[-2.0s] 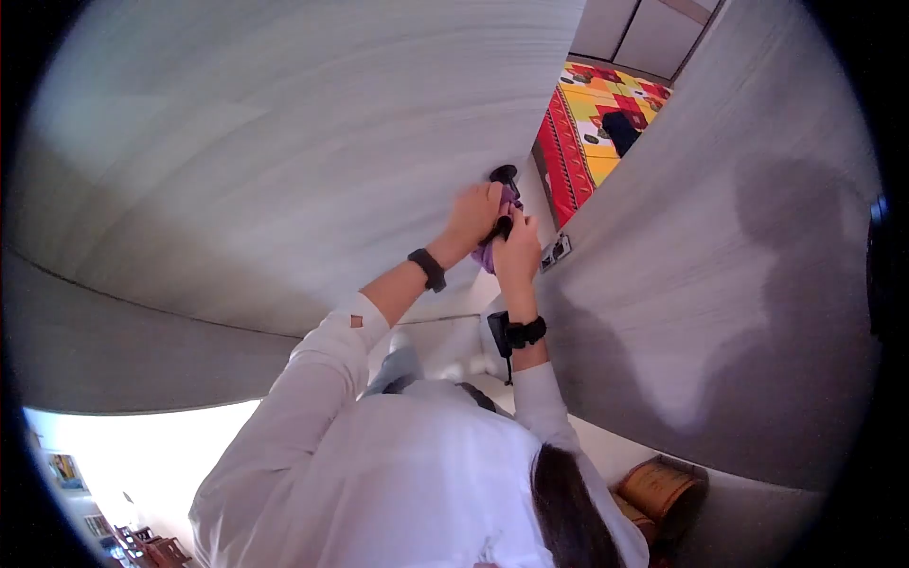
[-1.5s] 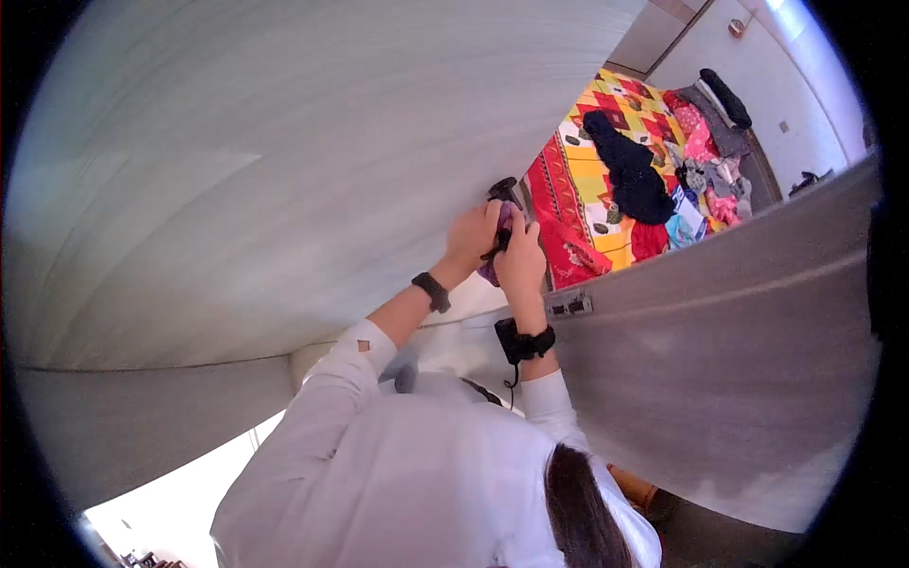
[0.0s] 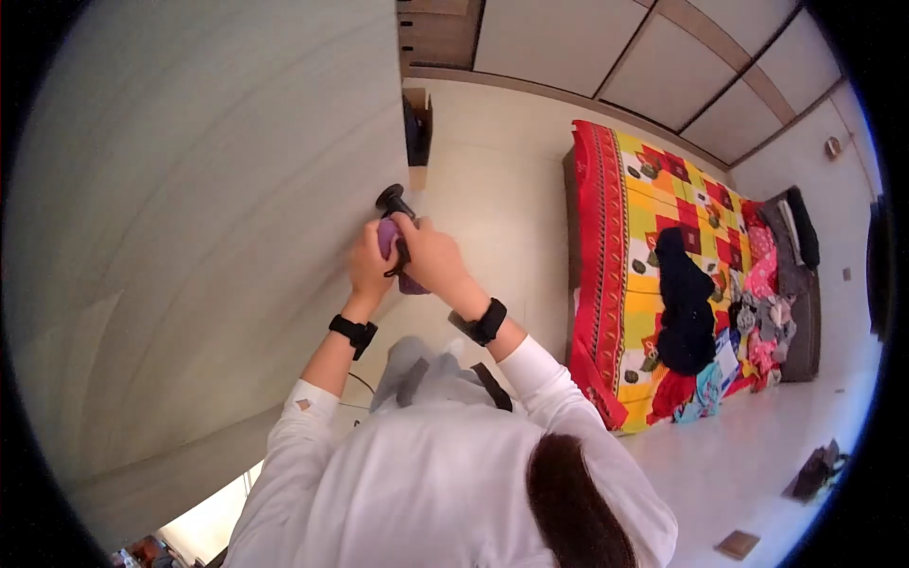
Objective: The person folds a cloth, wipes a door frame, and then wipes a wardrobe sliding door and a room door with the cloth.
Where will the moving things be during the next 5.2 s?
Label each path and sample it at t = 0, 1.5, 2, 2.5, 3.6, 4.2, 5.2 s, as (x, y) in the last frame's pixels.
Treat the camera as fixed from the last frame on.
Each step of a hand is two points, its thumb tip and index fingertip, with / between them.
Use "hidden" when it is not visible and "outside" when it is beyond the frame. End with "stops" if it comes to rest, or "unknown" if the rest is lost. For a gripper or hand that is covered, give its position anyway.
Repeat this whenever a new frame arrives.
purple cloth with black trim: (396, 251) (405, 105) (521, 27) outside outside outside outside
grey wood-grain room door: (213, 234) (251, 85) (251, 85) hidden hidden hidden hidden
white sliding wardrobe door with wood band: (557, 35) (557, 35) (557, 35) (557, 35) outside outside outside
left hand: (395, 236)/(381, 220) (384, 119)/(370, 113) (515, 28)/(509, 22) outside outside outside outside
right hand: (407, 251)/(399, 218) (428, 102)/(411, 86) (526, 30)/(525, 16) (556, 2)/outside outside outside outside

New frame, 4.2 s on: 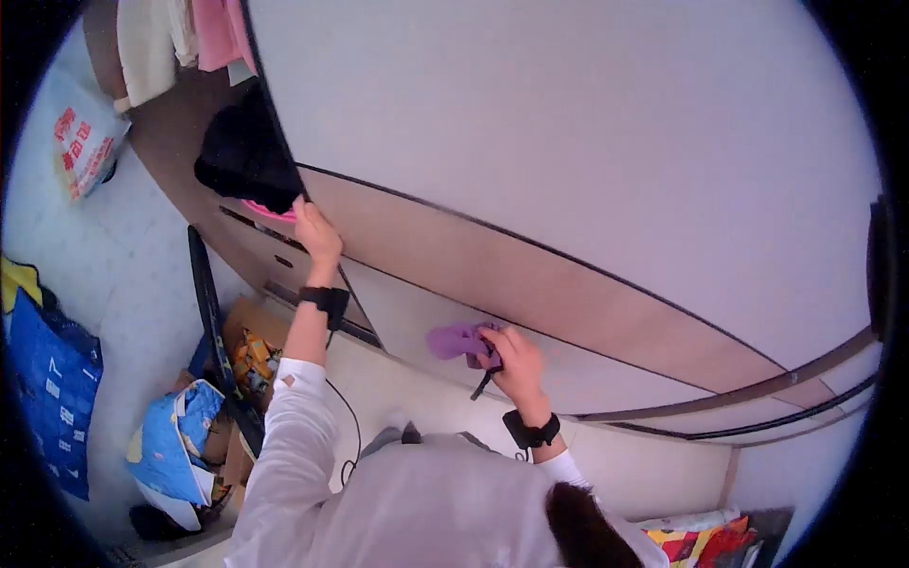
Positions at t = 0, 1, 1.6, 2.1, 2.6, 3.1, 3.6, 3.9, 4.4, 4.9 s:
purple cloth with black trim: (466, 345) (500, 396) (551, 448) (551, 410) (553, 323) (479, 244) (423, 206) (436, 197) (443, 209) (479, 237)
white sliding wardrobe door with wood band: (540, 277) (457, 250) (455, 246) (414, 229) (321, 191) (265, 176) stops
left hand: (308, 203)/(302, 193) (461, 329)/(493, 327) (603, 342)/(605, 340) (563, 330)/(562, 328) (472, 295)/(474, 292) (406, 272)/(414, 262) (401, 278)/(408, 272) (401, 274)/(404, 270) (440, 266)/(437, 220) (465, 265)/(479, 207)
right hand: (482, 355)/(483, 333) (515, 413)/(520, 399) (557, 454)/(566, 455) (561, 424)/(570, 419) (574, 332)/(589, 326) (513, 245)/(520, 232) (442, 227)/(432, 186) (475, 219)/(462, 169) (468, 224)/(467, 180) (494, 247)/(500, 208)

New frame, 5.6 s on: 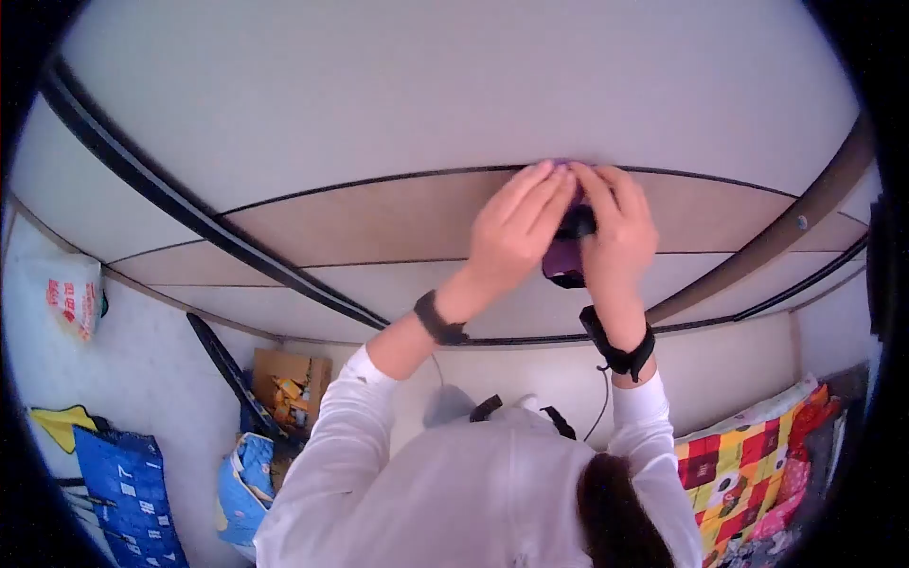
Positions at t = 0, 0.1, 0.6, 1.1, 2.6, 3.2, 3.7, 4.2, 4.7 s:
purple cloth with black trim: (570, 227) (615, 233) (596, 225) (273, 235) (781, 230) (772, 220) (703, 208) (418, 235) (367, 274)
left hand: (554, 210)/(567, 181) (604, 213)/(623, 180) (588, 213)/(606, 181) (271, 239)/(267, 214) (780, 219)/(793, 203) (768, 240)/(782, 229) (690, 231)/(710, 220) (421, 254)/(417, 255) (371, 290)/(361, 284)
right hand: (593, 203)/(583, 168) (641, 212)/(634, 171) (613, 220)/(619, 176) (300, 244)/(273, 204) (776, 226)/(789, 201) (773, 223)/(783, 218) (694, 213)/(718, 203) (429, 248)/(413, 241) (371, 289)/(355, 279)

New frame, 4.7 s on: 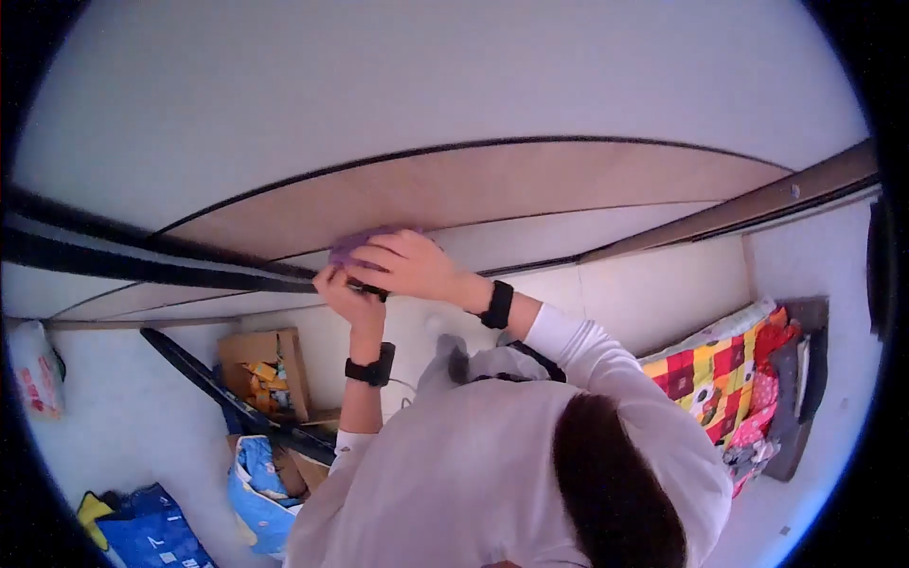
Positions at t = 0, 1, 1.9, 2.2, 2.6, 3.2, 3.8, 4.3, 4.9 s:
purple cloth with black trim: (362, 256) (691, 217) (638, 252) (596, 272) (589, 301) (657, 291) (746, 293) (764, 274) (829, 175)
left hand: (366, 271)/(354, 267) (694, 227)/(702, 216) (648, 244)/(655, 235) (575, 249)/(581, 240) (560, 286)/(568, 270) (645, 276)/(645, 265) (722, 278)/(723, 260) (734, 271)/(734, 261) (798, 199)/(795, 189)
right hand: (377, 277)/(356, 270) (682, 225)/(692, 207) (645, 239)/(648, 226) (602, 254)/(599, 238) (606, 299)/(602, 272) (670, 302)/(675, 295) (765, 289)/(771, 284) (785, 280)/(794, 274) unknown

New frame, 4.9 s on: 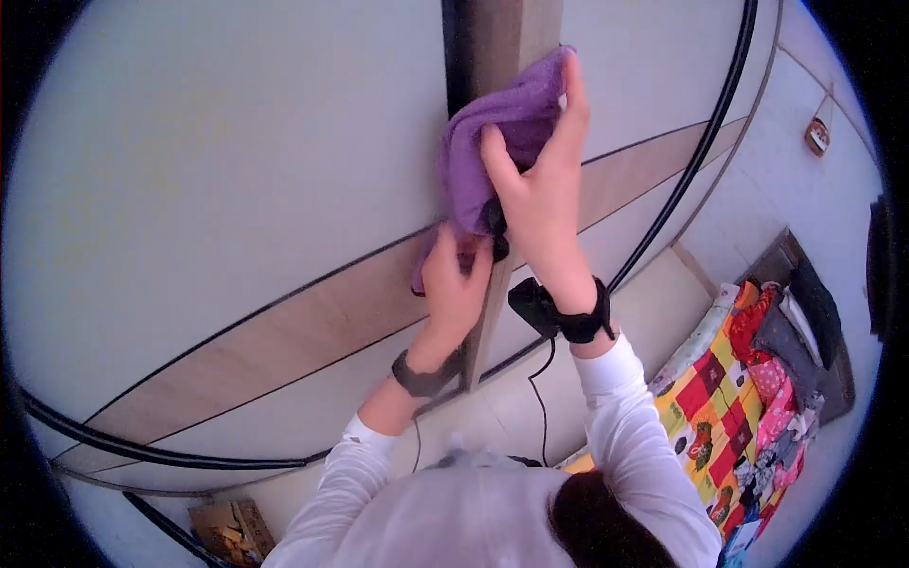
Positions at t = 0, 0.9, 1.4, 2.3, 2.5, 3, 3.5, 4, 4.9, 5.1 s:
purple cloth with black trim: (483, 159) (482, 288) (493, 323) (516, 212) (486, 196) (565, 187) (643, 167) (684, 148) stops
left hand: (488, 242)/(474, 235) (485, 337)/(476, 310) (498, 361)/(489, 345) (540, 283)/(530, 277) (533, 279)/(504, 271) (574, 243)/(564, 232) (617, 215)/(612, 207) (669, 180)/(668, 176) stops
right hand: (498, 126)/(576, 62) (482, 278)/(520, 243) (496, 320)/(516, 287) (549, 209)/(544, 184) (528, 202)/(525, 184) (592, 181)/(592, 166) (660, 152)/(660, 141) (697, 141)/(698, 132) stops

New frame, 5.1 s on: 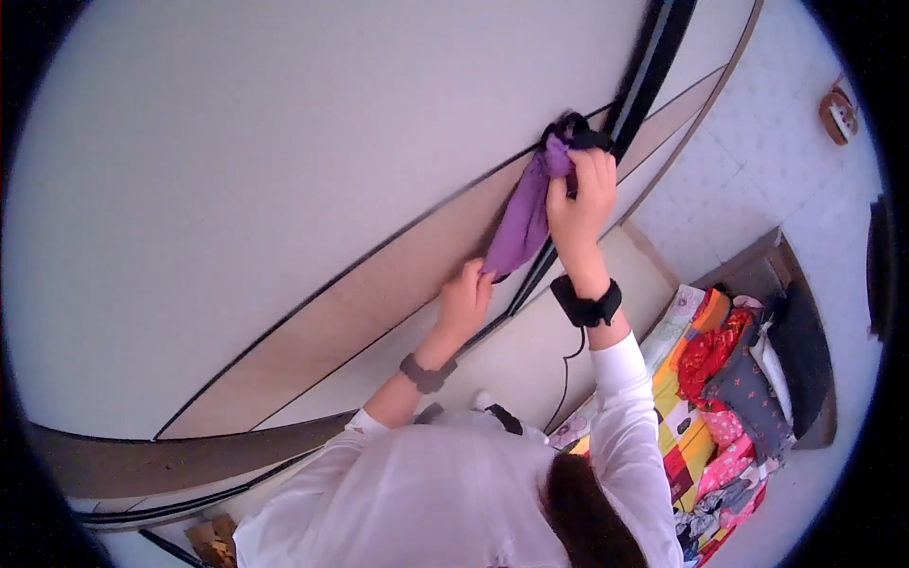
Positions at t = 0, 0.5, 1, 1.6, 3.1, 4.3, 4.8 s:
purple cloth with black trim: (534, 199) (458, 253) (382, 308) (352, 319) (376, 400) (166, 490) (213, 480)
left hand: (490, 274)/(485, 262) (434, 323)/(428, 310) (368, 368)/(363, 357) (358, 377)/(352, 367) (370, 442)/(360, 431) (169, 490)/(152, 490) (202, 484)/(194, 475)
right hand: (566, 175)/(566, 156) (470, 245)/(458, 230) (381, 310)/(373, 294) (345, 341)/(333, 330) (386, 353)/(389, 347) (186, 484)/(175, 467) (218, 484)/(202, 465)

